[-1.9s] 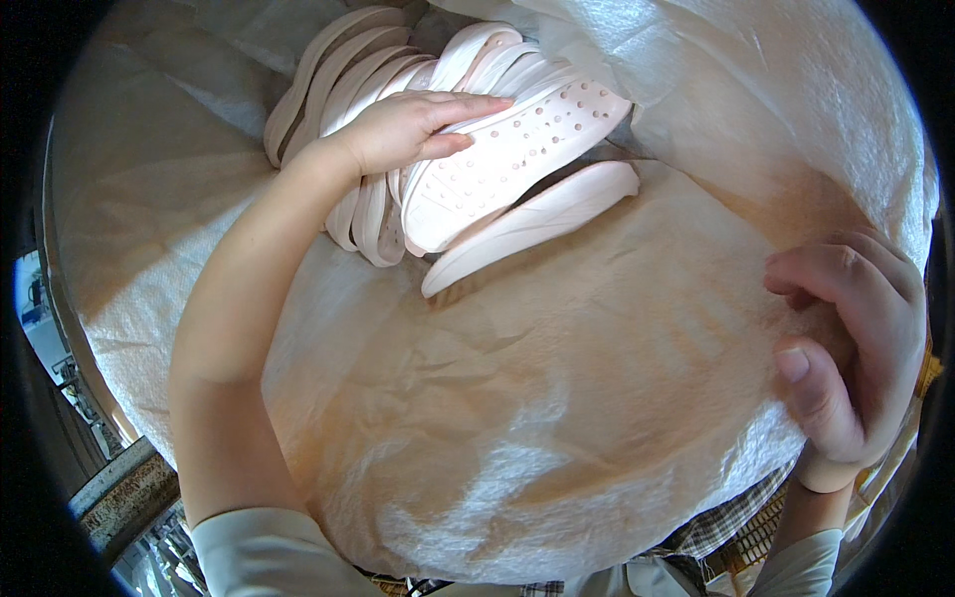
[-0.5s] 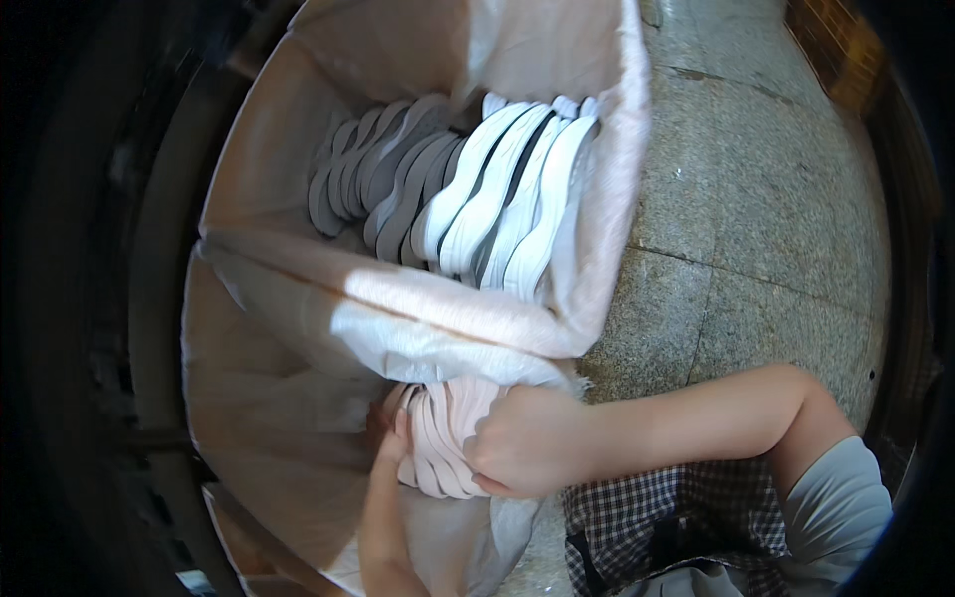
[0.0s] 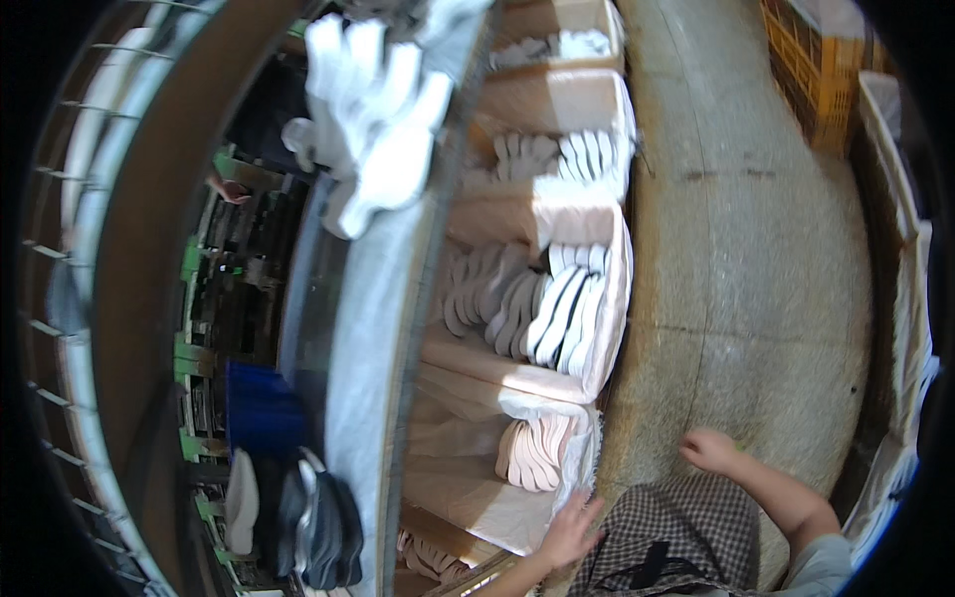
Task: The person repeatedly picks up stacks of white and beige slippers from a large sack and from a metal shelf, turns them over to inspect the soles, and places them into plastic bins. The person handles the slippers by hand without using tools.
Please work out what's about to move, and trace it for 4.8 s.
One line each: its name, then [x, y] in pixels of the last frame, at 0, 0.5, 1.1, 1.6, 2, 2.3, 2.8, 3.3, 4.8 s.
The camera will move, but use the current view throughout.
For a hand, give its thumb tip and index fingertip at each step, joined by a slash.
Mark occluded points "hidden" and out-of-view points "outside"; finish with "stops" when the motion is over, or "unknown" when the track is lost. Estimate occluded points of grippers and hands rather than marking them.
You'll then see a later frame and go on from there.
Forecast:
stack of white soles with black treads: [301, 142] [301, 142] [301, 142] [332, 142] [309, 150] [266, 193] [397, 255] outside outside
left hand: [598, 531]/[587, 498] [632, 522]/[623, 521] [295, 186]/[276, 195] [313, 164]/[329, 171] [300, 186]/[311, 190] [259, 257]/[274, 259] [515, 462]/[506, 448] [621, 3]/[570, 28] outside/[643, 13]
right hand: [685, 455]/[688, 453] [824, 487]/[831, 479] [680, 203]/[683, 202] [752, 290]/[756, 288] [770, 265]/[773, 269] [732, 221]/[734, 224] [636, 128]/[581, 143] outside/[654, 3] outside

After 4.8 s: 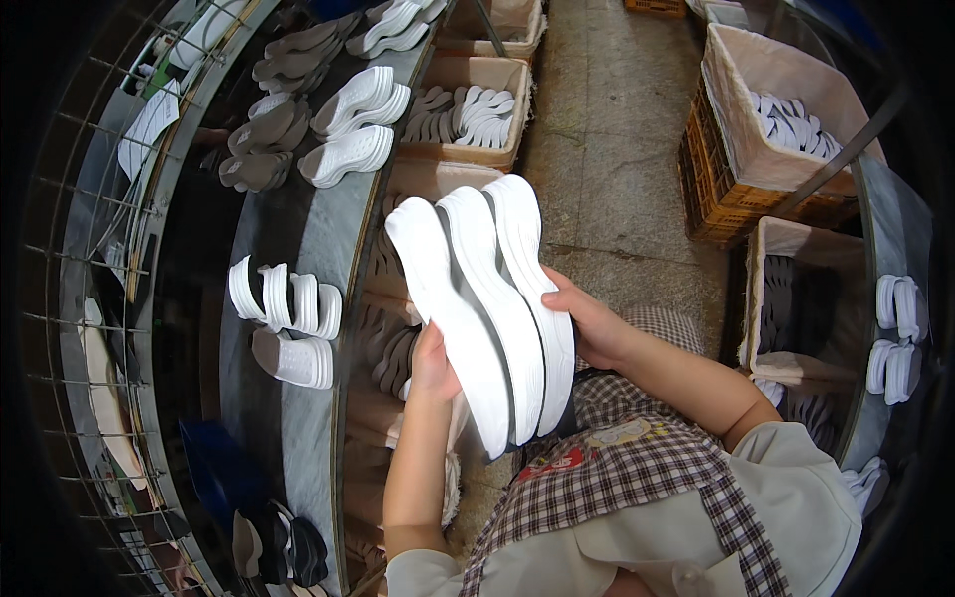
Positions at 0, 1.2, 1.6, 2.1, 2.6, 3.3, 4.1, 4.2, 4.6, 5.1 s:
stack of white soles with black treads: [485, 313] [463, 293] [454, 289] [478, 317] [483, 325] [408, 355] [398, 348] [398, 348] [517, 318] [316, 438]
left hand: [442, 309]/[474, 292] [425, 312]/[446, 291] [419, 319]/[435, 290] [435, 323]/[453, 297] [436, 317]/[457, 292] [400, 363]/[443, 318] [391, 338]/[443, 319] [390, 338]/[441, 320] [465, 338]/[428, 300] [285, 443]/[290, 420]
right hand: [541, 293]/[520, 268] [540, 373]/[531, 289] [537, 371]/[530, 283] [568, 308]/[527, 292] [567, 358]/[535, 311] [634, 278]/[562, 277] [633, 276]/[558, 280] [629, 282]/[558, 283] [585, 339]/[526, 309] [422, 402]/[404, 396]

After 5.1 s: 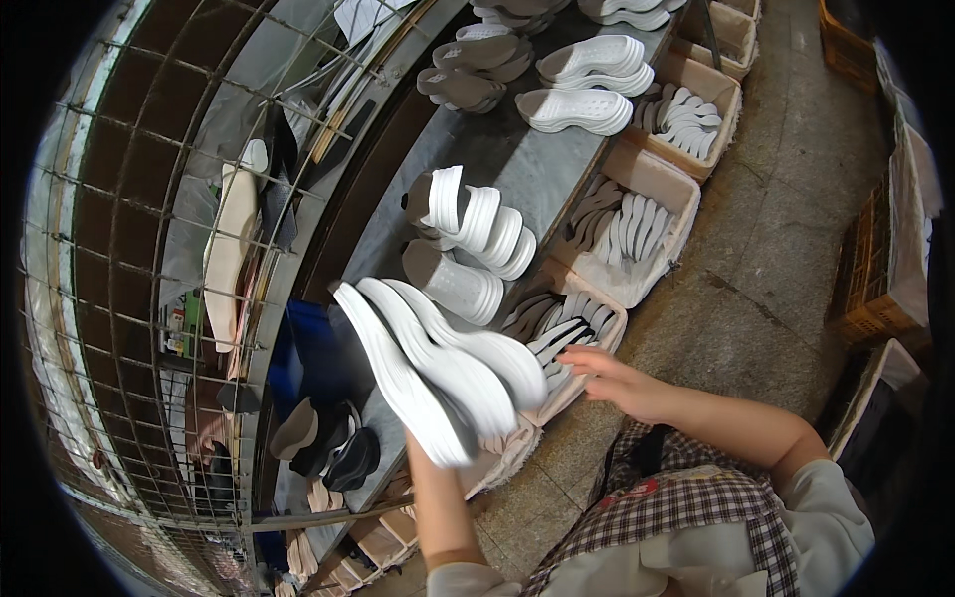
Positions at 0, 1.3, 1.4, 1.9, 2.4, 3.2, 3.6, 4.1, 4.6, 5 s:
stack of white soles with black treads: [440, 366] [417, 285] stops
stack of three white soles with grey treads: [461, 88] [461, 88] [461, 88] [460, 103] [478, 84] [776, 80] [790, 117] [789, 97] [778, 46] [776, 38]
left hand: [409, 360]/[425, 339] [570, 164]/[542, 146] [529, 124]/[505, 123] [464, 118]/[456, 127] [483, 133]/[484, 136] [752, 85]/[744, 98] [762, 120]/[775, 137] [762, 100]/[768, 119] [750, 69]/[753, 72] [749, 65]/[752, 66]
right hand: [589, 379]/[567, 364] [769, 347]/[766, 348] [772, 338]/[769, 338] [776, 235]/[773, 235] [735, 147]/[731, 144] [799, 85]/[772, 97] [808, 114]/[789, 127] [809, 94]/[787, 107] [811, 56]/[791, 62] [819, 64]/[796, 65]

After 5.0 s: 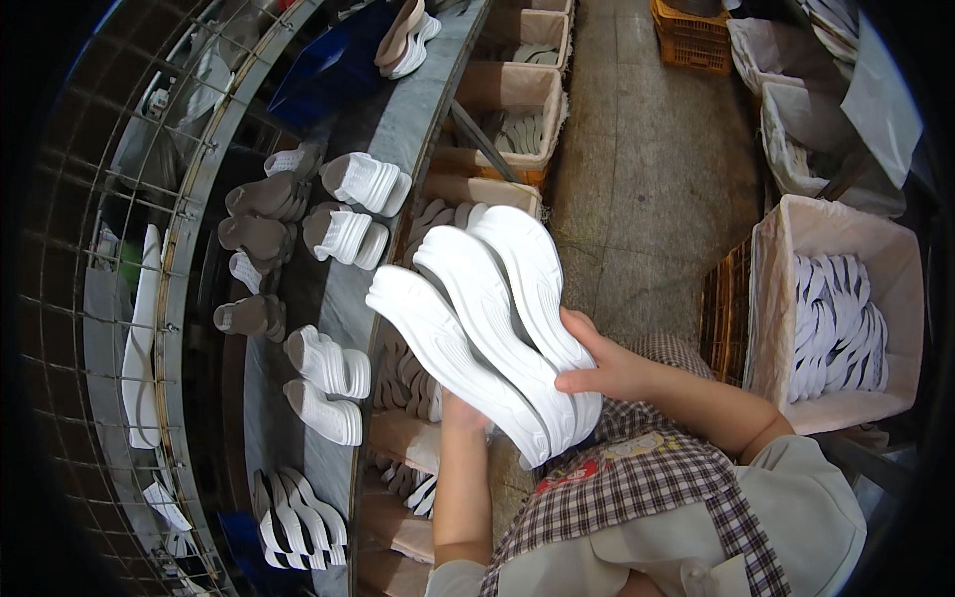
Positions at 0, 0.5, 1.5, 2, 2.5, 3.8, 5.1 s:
stack of three white soles with grey treads: [489, 328] [482, 326] [500, 349] [424, 388] [422, 380] [303, 418] [305, 413]
left hand: [463, 355]/[480, 324] [453, 345]/[466, 322] [468, 345]/[487, 320] [414, 382]/[456, 347] [421, 365]/[453, 353] [280, 429]/[288, 419] [252, 343]/[261, 341]
right hand: [553, 383]/[548, 306] [561, 399]/[547, 317] [566, 366]/[542, 327] [630, 294]/[564, 272] [607, 330]/[546, 313] [521, 403]/[511, 402] [490, 389]/[492, 385]

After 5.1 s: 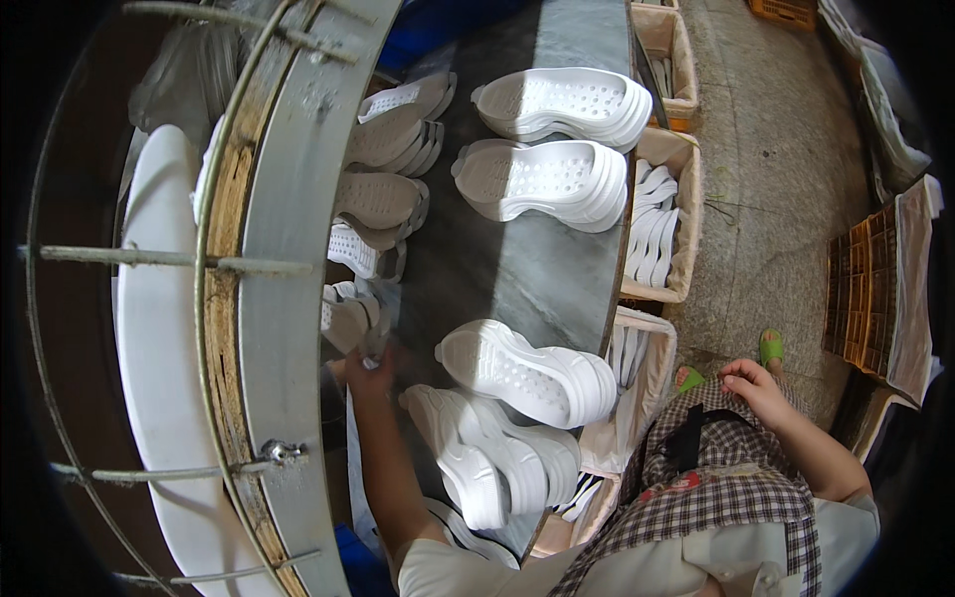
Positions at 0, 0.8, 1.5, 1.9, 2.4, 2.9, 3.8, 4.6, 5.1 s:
stack of three white soles with grey treads: [352, 321] [805, 306] [818, 328] [804, 357] [813, 344] [824, 327] [835, 356] [841, 364] [748, 447]
left hand: [361, 342]/[372, 338] [737, 463]/[699, 406] [776, 318]/[774, 300] [760, 341]/[776, 332] [778, 339]/[775, 314] [789, 341]/[775, 304] [796, 367]/[794, 334] [789, 409]/[799, 346] [738, 443]/[773, 348]
right hand: [727, 381]/[722, 375] [839, 304]/[760, 280] [852, 298]/[805, 306] [834, 313]/[803, 353] [847, 334]/[809, 324] [855, 372]/[831, 313] [879, 328]/[861, 313] [878, 344]/[826, 295] [876, 311]/[826, 288]

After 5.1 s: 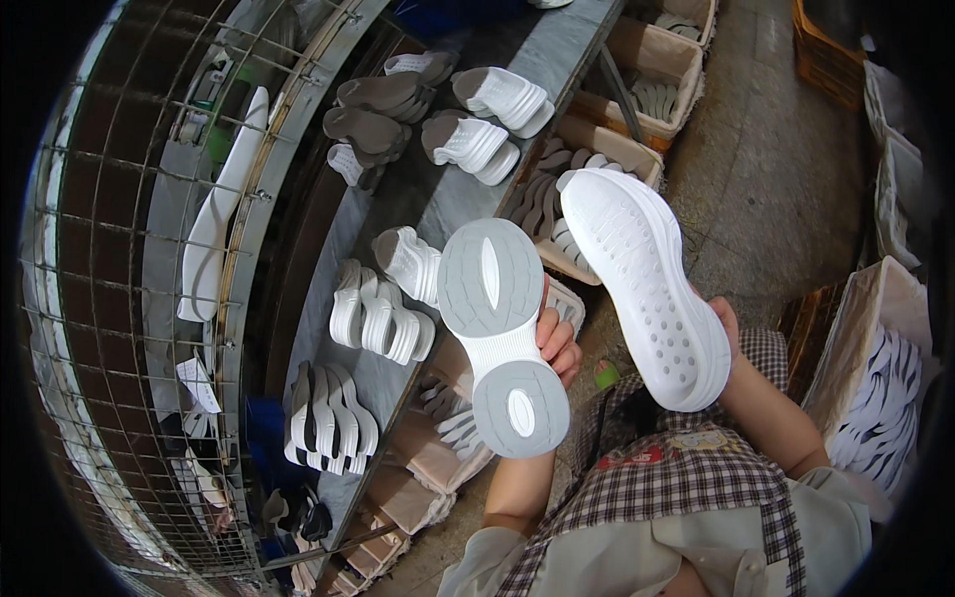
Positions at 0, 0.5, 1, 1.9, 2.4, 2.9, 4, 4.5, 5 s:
stack of three white soles with grey treads: [503, 337] [526, 291] [393, 268] [372, 283] stops
stack of four white soles with grey treads: [384, 96] [384, 96] [384, 96] [384, 96] [399, 101] [393, 111] [687, 49] [717, 80] [733, 119]
left hand: [489, 324]/[549, 277] [500, 371]/[459, 306] [339, 275]/[344, 269] [442, 139]/[411, 121] [397, 96]/[402, 119] [381, 111]/[396, 112] [687, 89]/[670, 87] [674, 61]/[680, 80] [691, 100]/[707, 115]
right hand: [708, 312]/[657, 274] [570, 279]/[529, 269] [404, 248]/[393, 247] [664, 318]/[660, 315] [700, 238]/[699, 239] [677, 196]/[678, 197] [738, 63]/[710, 62] [759, 80]/[733, 94] [770, 113]/[743, 128]

